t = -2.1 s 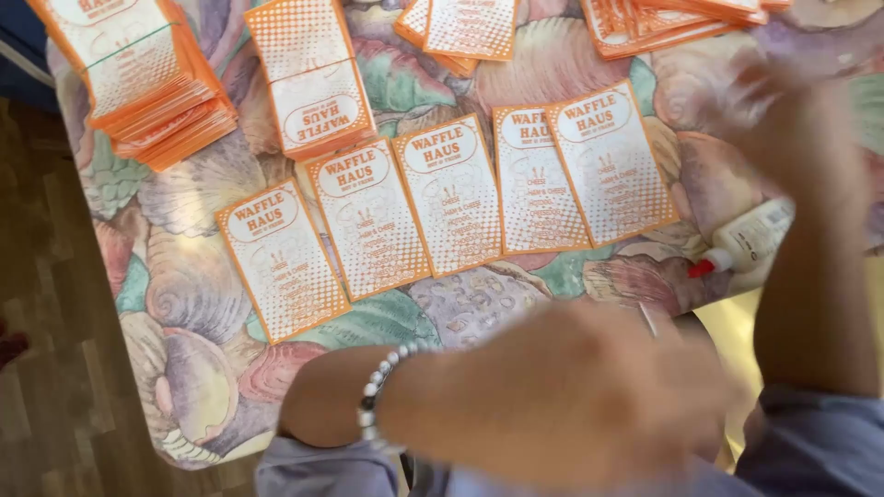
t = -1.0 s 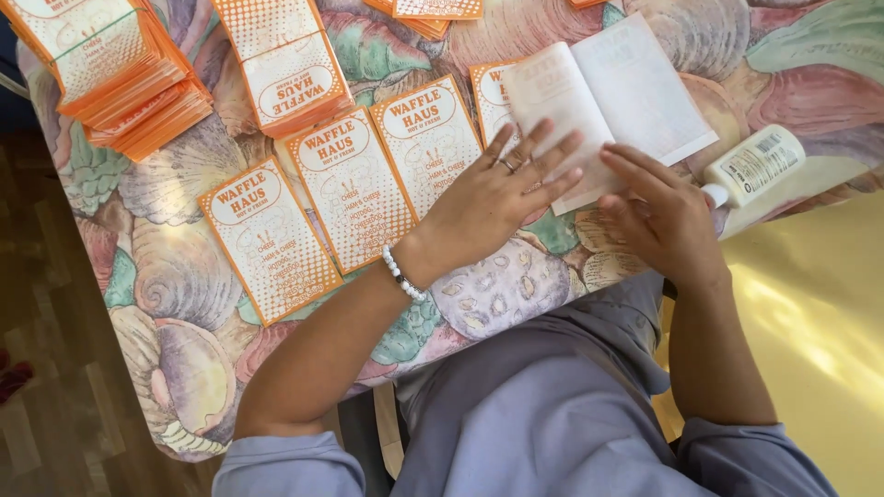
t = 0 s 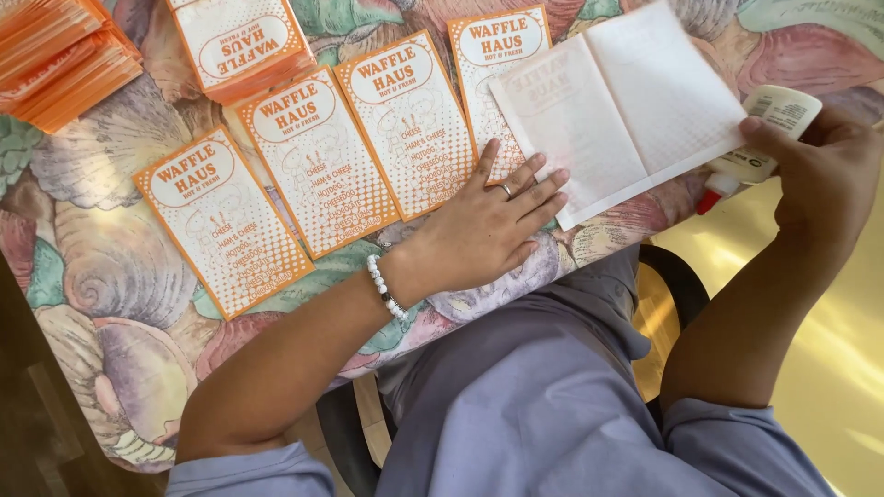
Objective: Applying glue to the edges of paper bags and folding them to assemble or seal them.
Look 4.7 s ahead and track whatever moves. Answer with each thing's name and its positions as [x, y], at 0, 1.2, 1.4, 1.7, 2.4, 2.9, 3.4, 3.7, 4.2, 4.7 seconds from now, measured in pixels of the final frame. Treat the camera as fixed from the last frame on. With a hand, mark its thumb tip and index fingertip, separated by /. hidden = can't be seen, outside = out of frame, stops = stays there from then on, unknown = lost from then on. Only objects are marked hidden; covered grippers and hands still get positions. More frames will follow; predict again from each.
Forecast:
orange and white Waffle Haus paper bag: [617, 113] [572, 127] [559, 131] [552, 136] [560, 141] [545, 142] [552, 137] [571, 133] [613, 131] [649, 135]
white glue bottle with red tip: [762, 138] [641, 213] [672, 196] [634, 219] [702, 189] [697, 189] [691, 204] [712, 195] [750, 185] [812, 200]
left hand: [541, 243]/[565, 196] [534, 243]/[555, 212] [531, 243]/[555, 212] [537, 243]/[554, 212] [535, 242]/[554, 211] [534, 241]/[553, 210] [535, 239]/[553, 212] [537, 235]/[554, 211] [544, 242]/[561, 214] [541, 190]/[566, 137]
right hand: [743, 119]/[770, 102] [624, 201]/[672, 198] [657, 190]/[727, 202] [629, 201]/[673, 201] [696, 177]/[747, 183] [696, 170]/[729, 180] [699, 186]/[750, 183] [720, 180]/[755, 185] [763, 178]/[786, 177] [842, 192]/[812, 194]

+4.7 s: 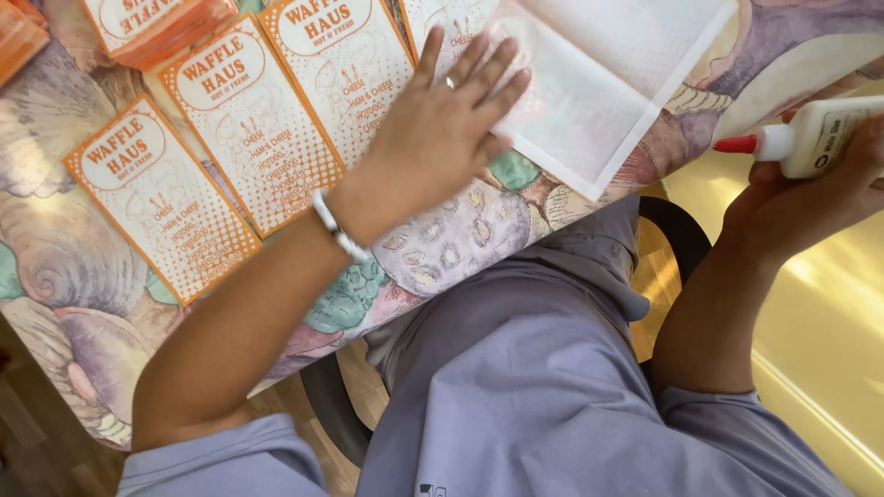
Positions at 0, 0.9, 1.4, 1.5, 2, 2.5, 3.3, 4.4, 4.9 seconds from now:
orange and white Waffle Haus paper bag: [601, 69] [532, 84] [525, 94] [526, 93] [526, 93] [526, 95] [522, 97] [520, 98] [550, 95]
white glue bottle with red tip: [829, 138] [594, 194] [577, 185] [569, 186] [602, 170] [589, 170] [629, 134] [675, 106] [700, 24]
left hand: [508, 146]/[534, 80] [513, 206]/[530, 155] [510, 206]/[517, 160] [511, 205]/[518, 159] [511, 205]/[518, 160] [510, 206]/[520, 157] [508, 207]/[517, 158] [507, 210]/[516, 161] [500, 195]/[528, 171]
right hand: [872, 125]/[835, 129] [591, 189]/[622, 192] [626, 171]/[660, 190] [623, 173]/[660, 188] [666, 163]/[726, 168] [675, 153]/[719, 153] [741, 117]/[783, 108] [794, 76]/[778, 100] outside

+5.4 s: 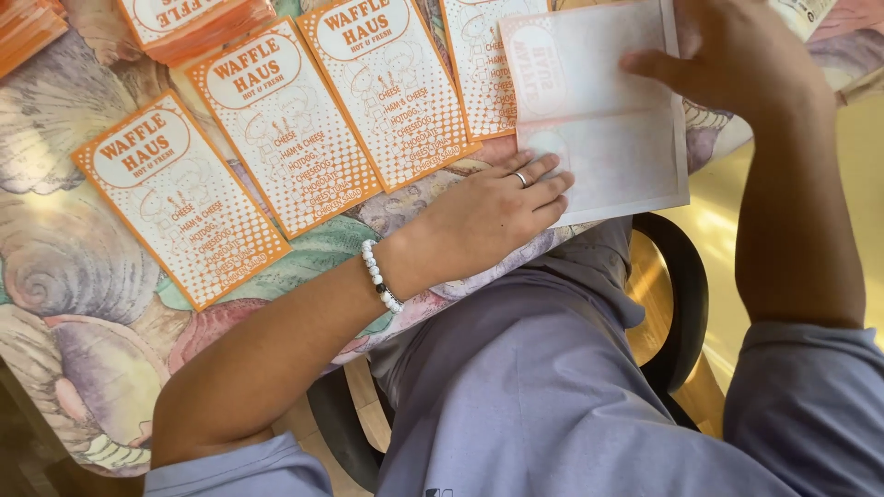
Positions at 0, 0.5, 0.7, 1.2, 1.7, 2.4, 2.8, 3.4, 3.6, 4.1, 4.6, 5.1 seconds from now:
orange and white Waffle Haus paper bag: [597, 113] [604, 116] [603, 153] [613, 202] [601, 201] [596, 207] [596, 170] [594, 185] [587, 175] [577, 156] [570, 185] [613, 150]
left hand: [535, 212]/[560, 201] [534, 209]/[556, 205] [548, 200]/[541, 213] [554, 219]/[591, 183] [541, 224]/[580, 189] [591, 188]/[589, 128] [562, 155]/[561, 125] [553, 139]/[544, 124] [555, 142]/[551, 133] [530, 122]/[521, 105] [557, 141]/[547, 104] [527, 118]/[517, 103]

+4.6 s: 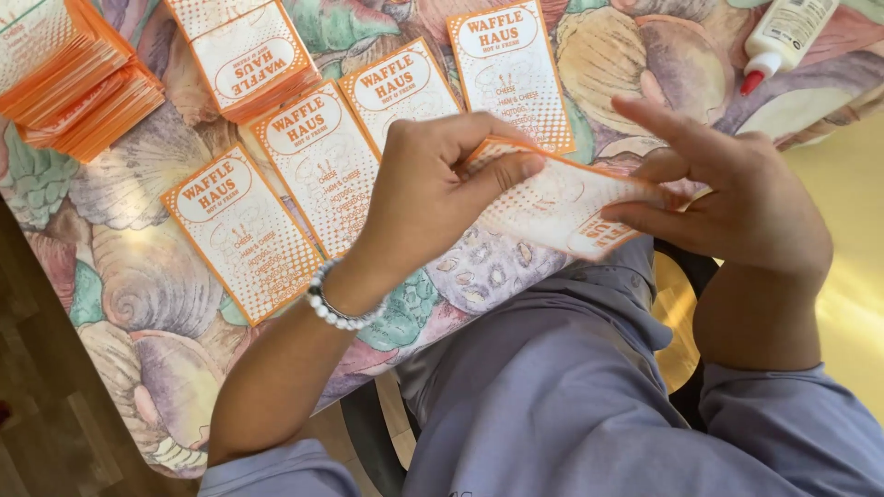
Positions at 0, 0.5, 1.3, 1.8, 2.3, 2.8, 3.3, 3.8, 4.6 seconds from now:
orange and white Waffle Haus paper bag: [564, 202] [624, 163] [633, 160] [605, 180] [586, 159] [589, 150] [600, 145] [598, 147] [604, 159]
left hand: [543, 164]/[534, 135] [520, 147]/[512, 136] [521, 147]/[519, 148] [549, 262]/[551, 206] [539, 281]/[546, 214] [539, 271]/[540, 213] unknown
right hand: [615, 211]/[638, 96] [685, 157]/[791, 62] [708, 114]/[747, 85] [644, 136]/[645, 127] [630, 172]/[600, 154] [679, 140]/[645, 135] [653, 150]/[620, 142] [653, 148]/[628, 143] [658, 144]/[629, 131]

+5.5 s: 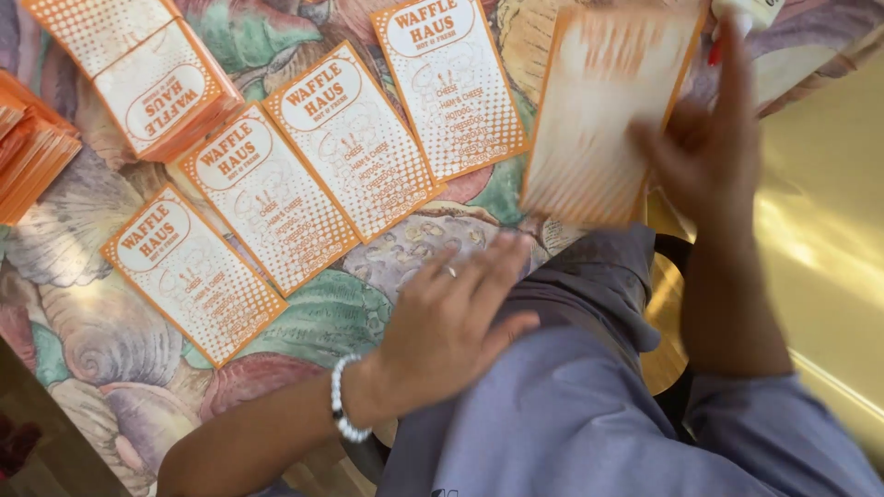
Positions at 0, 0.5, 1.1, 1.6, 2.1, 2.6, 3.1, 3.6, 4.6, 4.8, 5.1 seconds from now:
orange and white Waffle Haus paper bag: [608, 117] [623, 42] [623, 42] [623, 42] [623, 42] [623, 42] [623, 42] [623, 42] hidden hidden hidden
orange and white Waffle Haus paper bag: [450, 83] [439, 69] [496, 87] [504, 88] [504, 115] [493, 134] [519, 124] [514, 127] [518, 138] stops
white glue bottle with red tip: [749, 14] [764, 36] [784, 63] [633, 99] [643, 159] [609, 212] [680, 151] [587, 212] [589, 230] [610, 222] [593, 231]
left hand: [537, 311]/[524, 232] [463, 154]/[472, 150] [541, 127]/[565, 62] [538, 147]/[545, 131] [513, 187]/[507, 159] [476, 246]/[437, 238] [473, 285]/[487, 232] [450, 271]/[473, 234] [449, 277]/[465, 246] stops

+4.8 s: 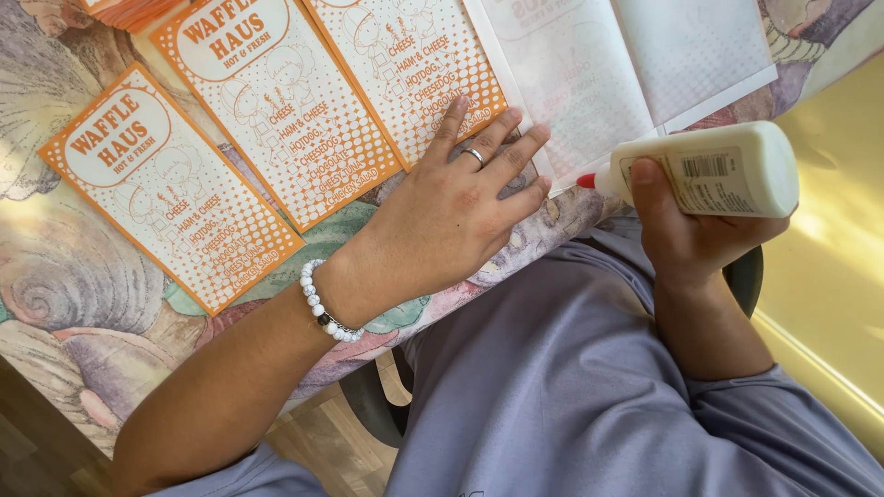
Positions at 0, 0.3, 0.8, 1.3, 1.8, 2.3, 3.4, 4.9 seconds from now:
orange and white Waffle Haus paper bag: [624, 52] [626, 55] [628, 50] [628, 55] [629, 57] [636, 59] hidden [531, 45]
white glue bottle with red tip: [702, 173] [677, 182] [691, 183] [719, 175] [756, 158] [790, 137] outside [685, 165]
right hand: [638, 171]/[753, 184] [626, 172]/[751, 192] [643, 173]/[756, 190] [672, 165]/[785, 190] [707, 142]/[808, 155] [754, 117]/[828, 129] outside [636, 163]/[683, 155]

